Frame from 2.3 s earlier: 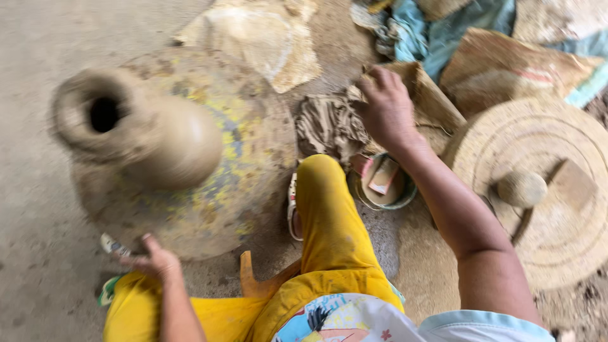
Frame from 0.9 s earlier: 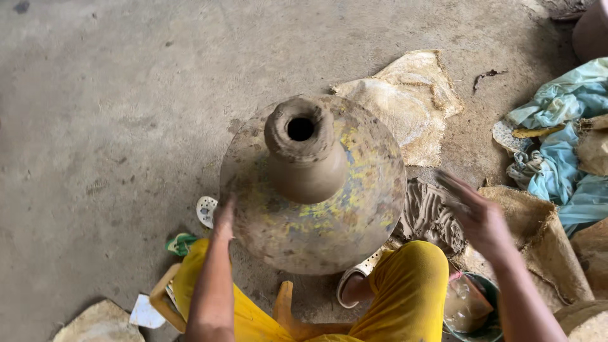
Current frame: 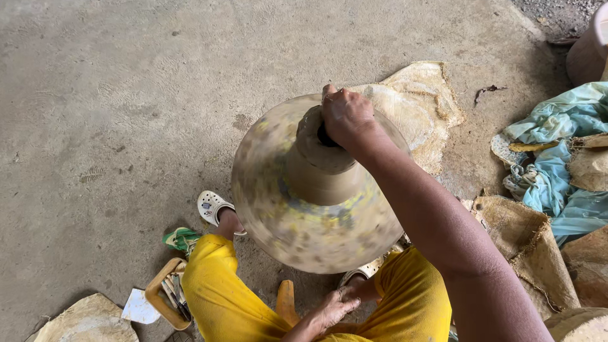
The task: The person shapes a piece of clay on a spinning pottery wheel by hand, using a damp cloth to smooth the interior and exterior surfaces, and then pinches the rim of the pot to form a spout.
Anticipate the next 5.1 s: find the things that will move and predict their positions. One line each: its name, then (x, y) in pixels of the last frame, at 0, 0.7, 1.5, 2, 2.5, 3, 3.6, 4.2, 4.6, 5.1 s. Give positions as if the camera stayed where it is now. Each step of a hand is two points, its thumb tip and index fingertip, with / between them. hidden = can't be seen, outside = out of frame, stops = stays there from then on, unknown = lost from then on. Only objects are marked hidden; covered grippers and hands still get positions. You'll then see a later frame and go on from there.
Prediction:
round paint-speckled pottery wheel: (323, 185) (323, 185) (323, 185) (318, 176) stops
left hand: (356, 291)/(343, 278) (359, 304)/(348, 289) (357, 310)/(350, 288) (246, 200)/(222, 215) (220, 195)/(218, 200) (235, 207)/(218, 211) (353, 282)/(352, 282) (353, 291)/(350, 283) (356, 296)/(351, 287) (357, 301)/(351, 290)
right hand: (331, 111)/(335, 98) (328, 101)/(333, 86) (325, 101)/(331, 86) (333, 107)/(338, 87) (334, 103)/(339, 85) (333, 104)/(336, 81) (327, 106)/(328, 86) (328, 99)/(331, 78) stops

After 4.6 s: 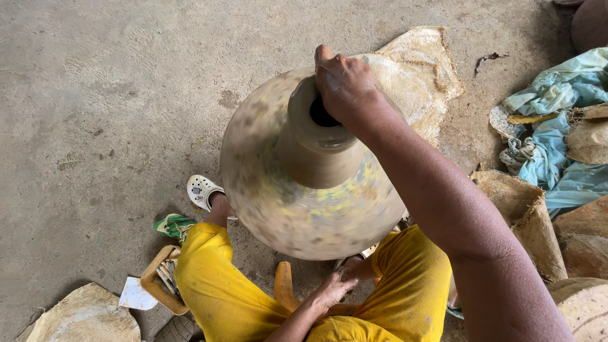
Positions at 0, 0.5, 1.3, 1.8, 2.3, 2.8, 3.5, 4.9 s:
round paint-speckled pottery wheel: (313, 165) (313, 165) (314, 164) (265, 126) stops
tall wet clay pot: (320, 138) (319, 137) (320, 136) (316, 132) (318, 128) (323, 123) (247, 101) (247, 101)
left hand: (359, 281)/(354, 271) (360, 286)/(354, 274) (241, 161)/(223, 157) (349, 266)/(335, 257) (356, 269)/(340, 264) (355, 270)/(334, 262) (301, 271)/(295, 258) (310, 270)/(304, 255)
right hand: (329, 81)/(331, 62) (328, 85)/(328, 59) (335, 87)/(337, 55) (332, 76)/(334, 50) (335, 98)/(347, 52) (337, 99)/(358, 60) (412, 214)/(413, 215) (438, 286)/(431, 273)

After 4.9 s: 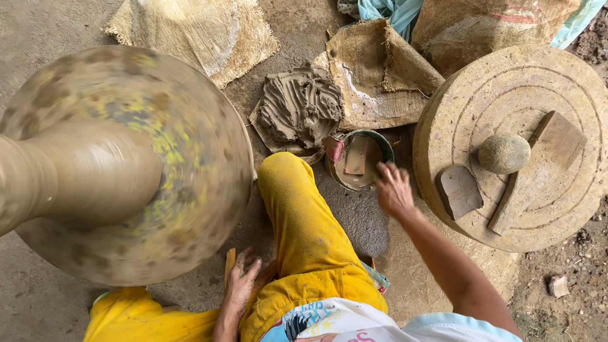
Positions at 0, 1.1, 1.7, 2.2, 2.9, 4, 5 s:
damp red cloth: (333, 149) (333, 149) (366, 126) (364, 168) (365, 165) (367, 162) (373, 174)
left hand: (259, 260)/(251, 248) (263, 263)/(253, 251) (261, 263)/(253, 251) (261, 262)/(251, 250) (260, 265)/(250, 253) (258, 268)/(248, 256) (244, 245)/(233, 219)
right hand: (380, 185)/(371, 177) (366, 152)/(363, 149) (368, 138)/(366, 126) (361, 166)/(357, 161) (363, 156)/(359, 162) (365, 155)/(363, 153) (394, 147)/(389, 149)

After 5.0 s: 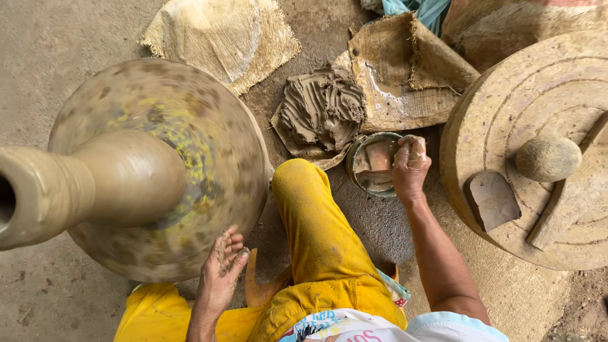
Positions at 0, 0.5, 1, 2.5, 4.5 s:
round paint-speckled pottery wheel: (159, 170) (159, 170) (159, 170) (204, 155) (148, 223)
damp red cloth: (380, 176) (414, 170) (425, 174) (378, 156) hidden
left hand: (247, 254)/(236, 228) (400, 184)/(413, 154) (437, 177)/(439, 169) (166, 219)/(148, 215) (25, 235)/(1, 236)
right hand: (404, 144)/(399, 146) (407, 173)/(428, 154) (398, 188)/(394, 188) (264, 61)/(236, 31) unknown

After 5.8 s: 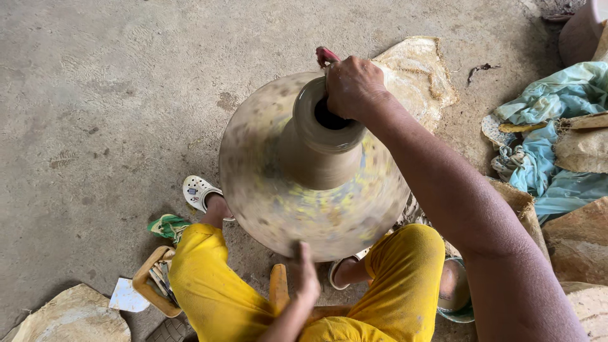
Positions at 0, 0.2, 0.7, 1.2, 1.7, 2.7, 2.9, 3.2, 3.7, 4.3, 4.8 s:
left hand: (303, 241)/(297, 241) (359, 275)/(357, 263) (362, 287)/(349, 265) (294, 207)/(286, 193) (250, 203)/(233, 208) (350, 290)/(344, 277) (341, 284)/(338, 275) (236, 166)/(223, 163) (357, 276)/(355, 267) (355, 283)/(349, 277) (235, 184)/(222, 186)

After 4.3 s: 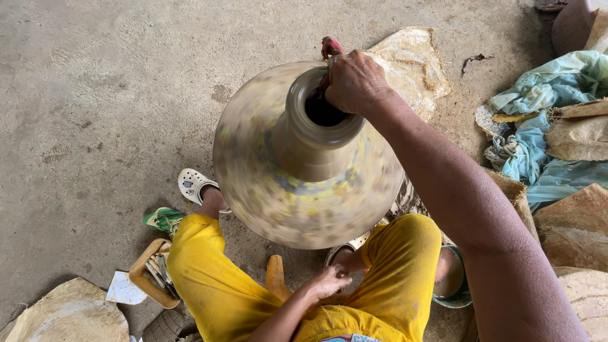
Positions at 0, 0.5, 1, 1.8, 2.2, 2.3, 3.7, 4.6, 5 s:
damp red cloth: (332, 50) (334, 54) (333, 54) (333, 51) (333, 51) (334, 51) (341, 45) (341, 48) (348, 46)
left hand: (350, 278)/(344, 272) (231, 179)/(218, 181) (358, 278)/(354, 261) (353, 286)/(345, 270) (351, 284)/(344, 268) (350, 284)/(345, 269) (341, 272)/(342, 265) (353, 273)/(353, 263) (353, 277)/(351, 269)
right hand: (336, 87)/(342, 79) (338, 89)/(343, 79) (340, 89)/(346, 84) (340, 84)/(345, 65) (338, 85)/(345, 77) (338, 85)/(344, 76) (340, 80)/(351, 75) (341, 80)/(353, 82) (345, 80)/(358, 79)

